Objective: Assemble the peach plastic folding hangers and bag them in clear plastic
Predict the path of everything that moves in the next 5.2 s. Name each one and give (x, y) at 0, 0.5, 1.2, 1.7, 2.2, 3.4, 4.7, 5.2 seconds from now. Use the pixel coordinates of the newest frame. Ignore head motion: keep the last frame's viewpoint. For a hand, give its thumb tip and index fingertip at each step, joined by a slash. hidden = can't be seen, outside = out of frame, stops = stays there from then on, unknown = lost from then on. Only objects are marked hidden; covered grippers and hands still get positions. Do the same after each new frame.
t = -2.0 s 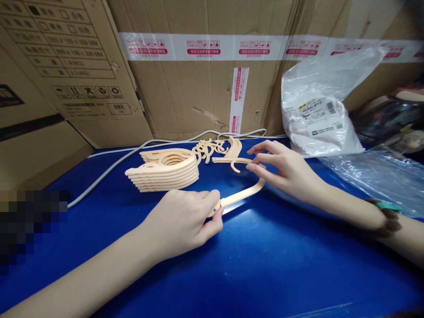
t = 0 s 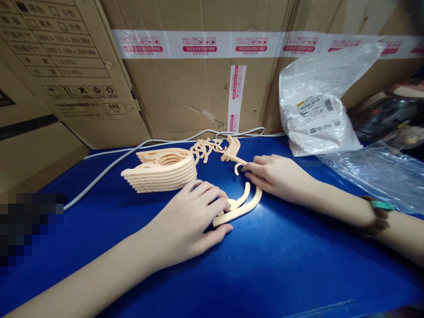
peach folding hanger: (240, 210) (240, 209) (226, 219) (221, 213) (218, 210) (216, 210) (219, 217) (220, 203)
small peach hanger end piece: hidden hidden hidden hidden hidden (258, 158) (258, 177) (245, 187)
left hand: (229, 222)/(226, 218) (220, 209)/(226, 210) (222, 209)/(220, 197) (212, 201)/(219, 205) (212, 199)/(214, 202) (203, 199)/(209, 205) (230, 223)/(228, 218) (225, 207)/(225, 211)
right hand: (248, 174)/(244, 172) (246, 184)/(245, 183) (238, 246)/(241, 230) (229, 174)/(229, 171) (201, 157)/(209, 152) (250, 161)/(253, 168) (250, 169)/(261, 185) (241, 191)/(257, 204)

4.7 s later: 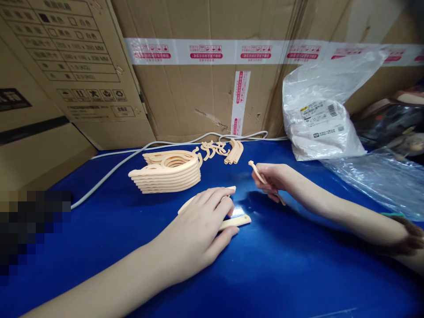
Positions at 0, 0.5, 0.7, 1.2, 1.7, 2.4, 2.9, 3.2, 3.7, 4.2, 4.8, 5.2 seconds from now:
peach folding hanger: (224, 219) (225, 205) (225, 203) (232, 206) (233, 206) (235, 211) (228, 222) (231, 240) (224, 220) (226, 224) (226, 227) (229, 224)
small peach hanger end piece: (263, 180) (249, 190) (250, 196) (252, 202) (253, 204) (260, 212) (266, 219) (265, 237) (251, 189) (248, 206) (253, 227) (243, 231)
left hand: (235, 226)/(232, 220) (230, 209)/(230, 213) (230, 206)/(229, 211) (230, 211)/(231, 216) (231, 212)/(231, 215) (232, 216)/(230, 219) (240, 222)/(235, 218) (244, 229)/(231, 196) (243, 227)/(229, 183) (246, 234)/(227, 181) (241, 241)/(226, 184) unknown
right hand: (254, 172)/(265, 188) (246, 194)/(261, 207) (247, 198)/(264, 211) (246, 209)/(260, 216) (246, 210)/(260, 219) (249, 214)/(258, 218) (250, 236)/(268, 225) (252, 264)/(270, 243) (261, 220)/(263, 223) (260, 245)/(257, 241) (269, 254)/(249, 247) (273, 264)/(254, 265)

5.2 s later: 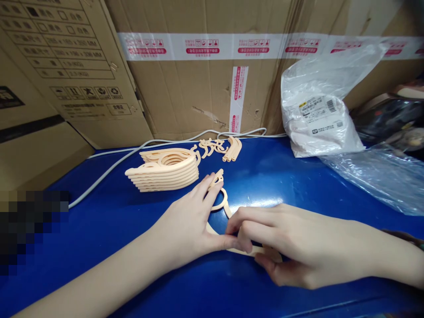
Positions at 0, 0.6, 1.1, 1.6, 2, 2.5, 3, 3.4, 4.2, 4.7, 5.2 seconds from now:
peach folding hanger: (226, 221) (226, 223) (225, 223) (226, 213) (227, 211) (237, 201) (236, 221) (234, 217) (165, 155) stops
small peach hanger end piece: (240, 228) (249, 224) (252, 216) (240, 199) (238, 197) (223, 194) (222, 225) (219, 222) hidden hidden hidden
right hand: (269, 260)/(250, 261) (270, 241)/(247, 232) (265, 230)/(249, 226) (251, 205)/(244, 203) (250, 200)/(245, 196) (243, 205)/(242, 193) (261, 237)/(231, 210) (249, 196)/(242, 186) (246, 203)/(237, 190) stops

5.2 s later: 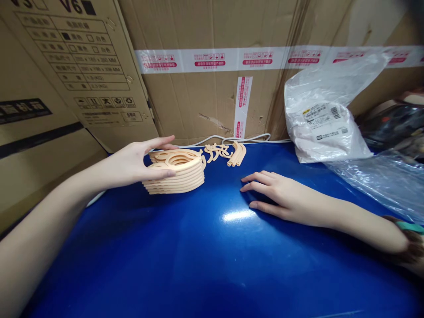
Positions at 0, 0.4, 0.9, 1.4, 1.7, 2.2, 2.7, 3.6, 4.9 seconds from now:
left hand: (177, 170)/(174, 137) (178, 169)/(174, 137) (179, 168)/(175, 137) (179, 168)/(174, 138) (179, 169)/(175, 138) (228, 209)/(237, 175) (232, 221)/(230, 191) stops
right hand: (251, 206)/(241, 194) (251, 206)/(242, 194) (251, 206)/(241, 194) (251, 206)/(241, 194) (251, 206)/(241, 194) (251, 205)/(243, 188) (251, 204)/(244, 186) (230, 146)/(228, 144) (228, 138)/(233, 142)

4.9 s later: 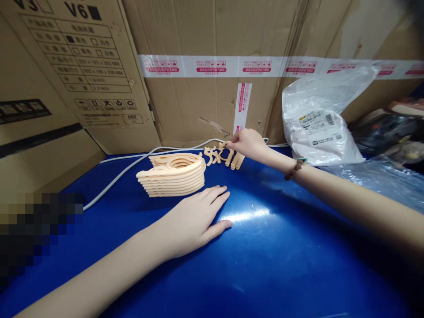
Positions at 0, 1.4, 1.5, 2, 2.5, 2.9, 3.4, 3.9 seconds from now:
peach hanger hook: (224, 146) (240, 200) (240, 200) (243, 202) (242, 201) (243, 198) (232, 175) (246, 190)
curved peach hanger arm: hidden (229, 156) (229, 156) (229, 156) (228, 158) (223, 151) (231, 208) (236, 240)
left hand: (232, 223)/(230, 194) (231, 209)/(226, 218) (230, 208)/(226, 217) (233, 210)/(228, 221) (231, 210)/(228, 218) (231, 206)/(229, 219) (222, 197)/(222, 211) (231, 210)/(233, 216)
right hand: (229, 142)/(233, 146) (227, 148)/(226, 153) (226, 148)/(227, 153) (231, 144)/(230, 145) (228, 148)/(226, 151) (229, 142)/(226, 141) (227, 213)/(230, 209) (242, 229)/(223, 191)

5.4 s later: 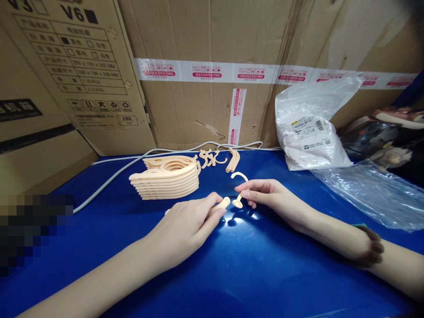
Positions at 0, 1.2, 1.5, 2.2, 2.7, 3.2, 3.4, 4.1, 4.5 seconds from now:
peach hanger hook: (244, 185) (243, 188) (243, 187) (246, 186) (246, 188) (232, 184) (229, 183) (219, 184) (218, 184)
curved peach hanger arm: (202, 208) (203, 210) (201, 210) (198, 212) (198, 213) (209, 222) (208, 224) (198, 229) (197, 229)
curved peach hanger arm: (237, 159) (237, 159) (237, 159) (237, 159) (237, 159) (237, 159) (237, 159) (238, 160) (249, 182)
left hand: (223, 209)/(220, 217) (227, 219)/(224, 221) (229, 219)/(224, 218) (224, 219)/(217, 223) (221, 220)/(218, 222) (231, 209)/(229, 218) (231, 209)/(230, 212) (223, 203)/(229, 204) (221, 201)/(228, 204)
right hand: (241, 195)/(234, 192) (239, 199)/(234, 200) (238, 198)/(235, 202) (238, 198)/(236, 203) (237, 201)/(236, 209) (241, 172)/(239, 164) (235, 158)/(241, 155) (231, 154)/(233, 152) (237, 165)/(239, 180)

